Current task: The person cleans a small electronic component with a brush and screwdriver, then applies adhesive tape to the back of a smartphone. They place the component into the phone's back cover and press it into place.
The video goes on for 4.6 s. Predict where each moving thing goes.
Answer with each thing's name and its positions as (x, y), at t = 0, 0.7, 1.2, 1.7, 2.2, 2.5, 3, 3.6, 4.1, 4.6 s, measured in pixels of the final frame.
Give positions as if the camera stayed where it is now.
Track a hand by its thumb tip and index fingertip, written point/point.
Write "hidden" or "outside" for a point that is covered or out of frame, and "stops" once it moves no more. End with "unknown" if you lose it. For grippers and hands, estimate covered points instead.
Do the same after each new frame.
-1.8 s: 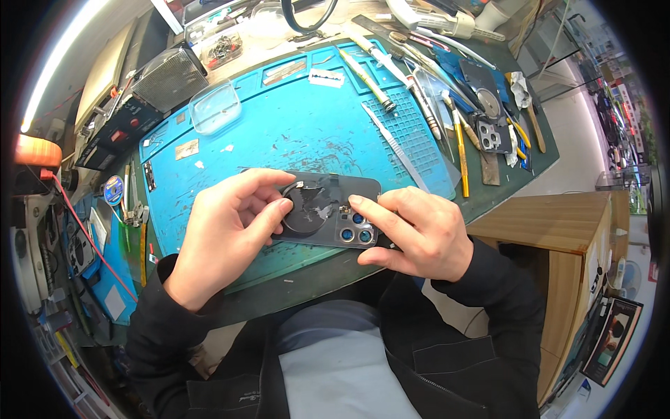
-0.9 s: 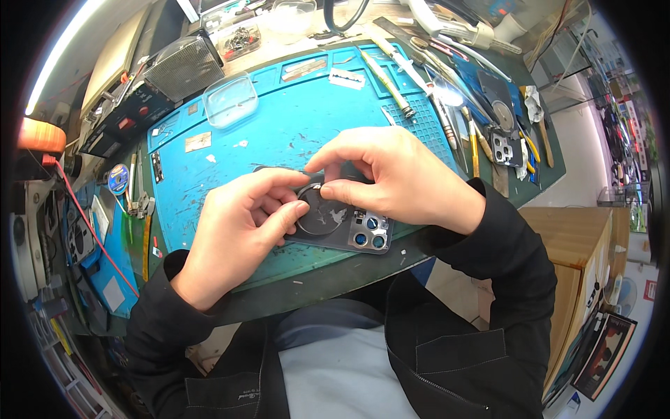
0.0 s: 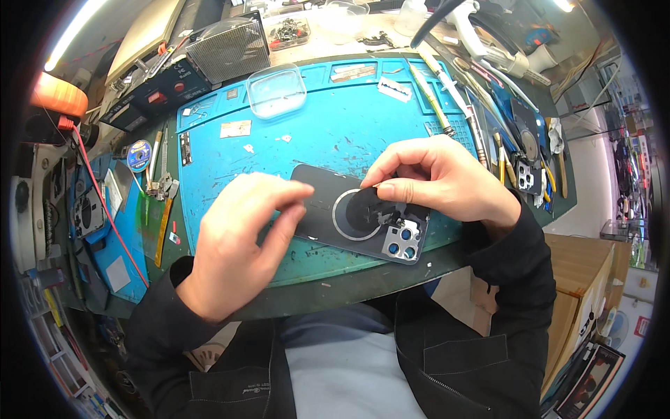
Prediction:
left hand: (297, 215)/(304, 192) (307, 264)/(332, 225) (306, 258)/(329, 226) (315, 266)/(333, 227) (329, 290)/(344, 232) (332, 290)/(344, 234) (331, 288)/(340, 232) (336, 282)/(356, 225) (340, 285)/(357, 227) (339, 288)/(357, 229)
right hand: (380, 193)/(368, 186) (387, 194)/(373, 187) (366, 199)/(360, 189) (364, 199)/(357, 182) (366, 200)/(360, 180) (363, 198)/(358, 178) (360, 198)/(357, 177) (417, 185)/(416, 169) (392, 223)/(375, 203) (392, 220)/(371, 191)

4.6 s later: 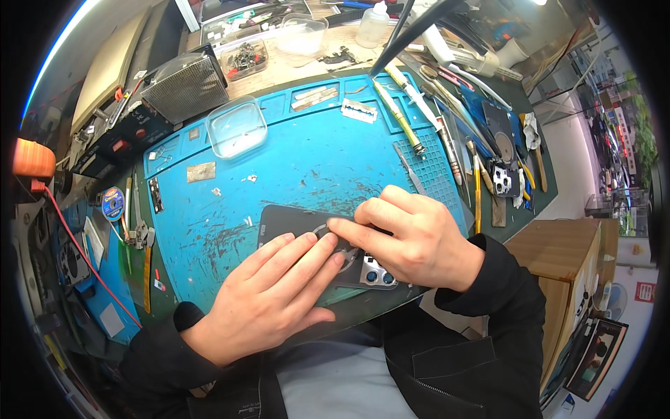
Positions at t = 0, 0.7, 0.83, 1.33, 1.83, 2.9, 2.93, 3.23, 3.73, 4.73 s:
left hand: (325, 316)/(334, 259) (330, 315)/(334, 257) (328, 314)/(335, 256) (321, 312)/(337, 256) (316, 309)/(337, 255) (319, 306)/(333, 248) (319, 307)/(333, 248) (318, 299)/(333, 249) (324, 308)/(332, 248) (318, 297)/(327, 242)
right hand: (368, 245)/(344, 221) (384, 234)/(355, 205) (396, 237)/(363, 218) (381, 246)/(355, 220) (384, 267)/(365, 247) (375, 282)/(362, 256) (375, 282)/(362, 256) (389, 267)/(363, 257) (393, 247)/(370, 232) (360, 290)/(354, 260)

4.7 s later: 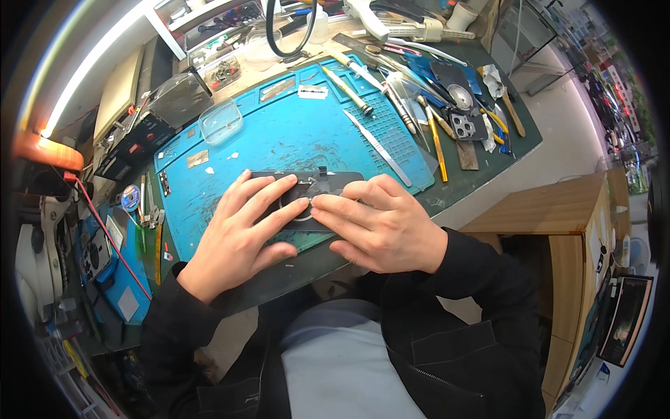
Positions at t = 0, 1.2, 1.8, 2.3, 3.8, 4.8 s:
roll of amber tape: hidden hidden hidden hidden (410, 328) (410, 300)
left hand: (298, 250)/(301, 201) (251, 252)/(257, 244) (365, 326)/(388, 332) (260, 315)/(241, 302) (399, 341)/(402, 326) (386, 311)/(399, 299)
right hand: (337, 243)/(325, 213) (352, 258)/(359, 241) (418, 260)/(425, 249) (373, 200)/(370, 190) (421, 325)/(416, 319) (438, 160)/(441, 142)

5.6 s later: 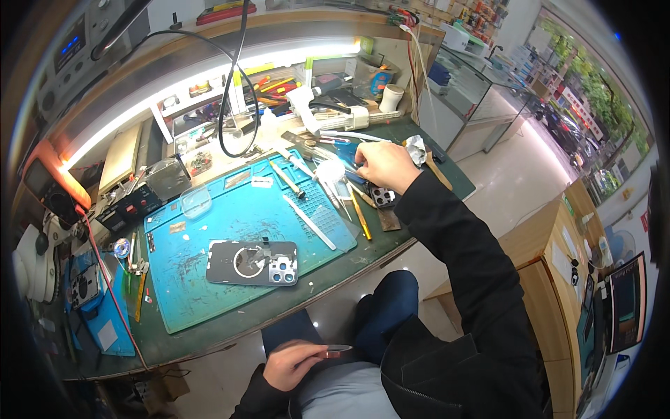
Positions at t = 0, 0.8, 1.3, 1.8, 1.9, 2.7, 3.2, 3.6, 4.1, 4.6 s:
roll of amber tape: (335, 351) (339, 362) (327, 359) (338, 349) (336, 344) (351, 327) (354, 324) (356, 327) stops
small pink-handled scissors: (333, 140) (333, 140) (370, 128) (421, 115) (439, 184) (374, 359) (366, 366) (358, 367) (361, 368) (370, 368)
left hand: (318, 359)/(324, 348) (323, 370)/(326, 358) (313, 368)/(316, 356) (317, 354)/(319, 341) (316, 349)/(317, 334) (333, 343)/(325, 328) (327, 340)/(327, 323) (323, 336)/(318, 317) (323, 336)/(309, 311) (330, 339)/(311, 309)
right hand: (359, 172)/(361, 160) (366, 159)/(364, 153) (330, 136)/(333, 134) (408, 137)/(410, 128) (420, 204)/(427, 196) (350, 356)/(349, 343) (352, 353)/(348, 341) (347, 354)/(342, 340) (347, 357)/(345, 345) (350, 360)/(350, 347)

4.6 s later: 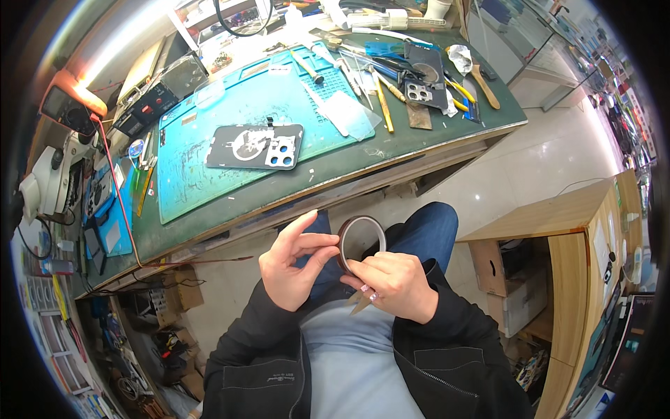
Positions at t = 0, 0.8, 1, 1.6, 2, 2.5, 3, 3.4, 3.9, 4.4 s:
dark phone back cover with blue camera lenses: (254, 147) (254, 147) (254, 147) (254, 147) (254, 147) (254, 147) (254, 147) (254, 147) (264, 144) (252, 130)
roll of amber tape: (362, 243) (344, 194) (327, 127) (337, 124) (333, 126) (334, 124) (374, 48) (368, 39) stops
small pink-handled scissors: (366, 296) (358, 261) (348, 176) (380, 137) (365, 117) (361, 114) (367, 65) (358, 79) stops
short strip of amber tape: hidden hidden hidden hidden hidden hidden (263, 105) (210, 143) (216, 150) (241, 154)
left hand: (330, 250)/(312, 209) (316, 177)/(331, 166) (308, 101)/(333, 69) (327, 97)/(352, 64) (323, 101)/(353, 67) (314, 88)/(341, 51) (243, 94)/(251, 63) (199, 139)/(197, 114) (206, 149)/(204, 119) (229, 151)/(230, 118)
right hand: (348, 282)/(350, 265) (341, 237)/(340, 223) (338, 172)/(340, 160) (363, 152)/(377, 128) (358, 133)/(359, 110) (340, 125)/(350, 110) (359, 71)/(366, 60) (290, 180)/(287, 104) (311, 155)/(278, 89) (253, 168)/(252, 149)

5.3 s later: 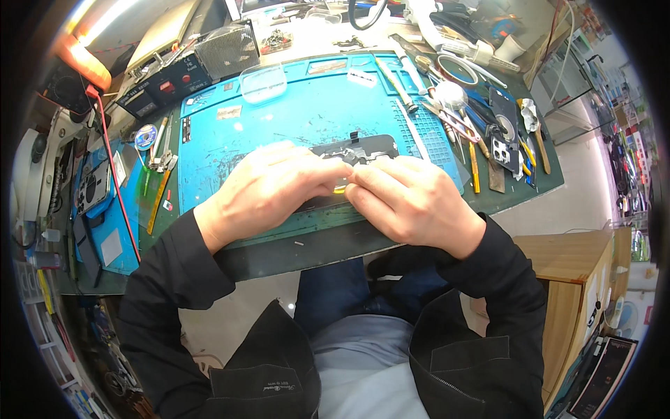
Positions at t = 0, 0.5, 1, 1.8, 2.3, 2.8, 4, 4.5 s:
dark phone back cover with blue camera lenses: (340, 170) (339, 166) (342, 168) (339, 170) (336, 171) (338, 169) (336, 169) (364, 207)
round black wireless charging coil: (340, 157) (337, 156) (336, 158) (333, 161) (333, 162) (337, 164) (331, 171) (355, 213)
short strip of amber tape: (340, 190) (340, 190) (336, 191) (337, 191) (337, 191) (345, 190) (335, 192) (377, 234)
left hand: (323, 196)/(342, 173) (329, 194)/(347, 169) (324, 195)/(348, 162) (297, 207)/(330, 168) (298, 210)/(330, 170) (307, 226)/(333, 168) (325, 204)/(313, 139) (366, 243)/(350, 205)
right hand: (367, 201)/(367, 195) (364, 197)/(365, 192) (364, 201)/(364, 193) (358, 204)/(364, 198) (370, 204)/(374, 198) (383, 205)/(381, 193) (418, 252)/(408, 235) (380, 249)/(369, 235)

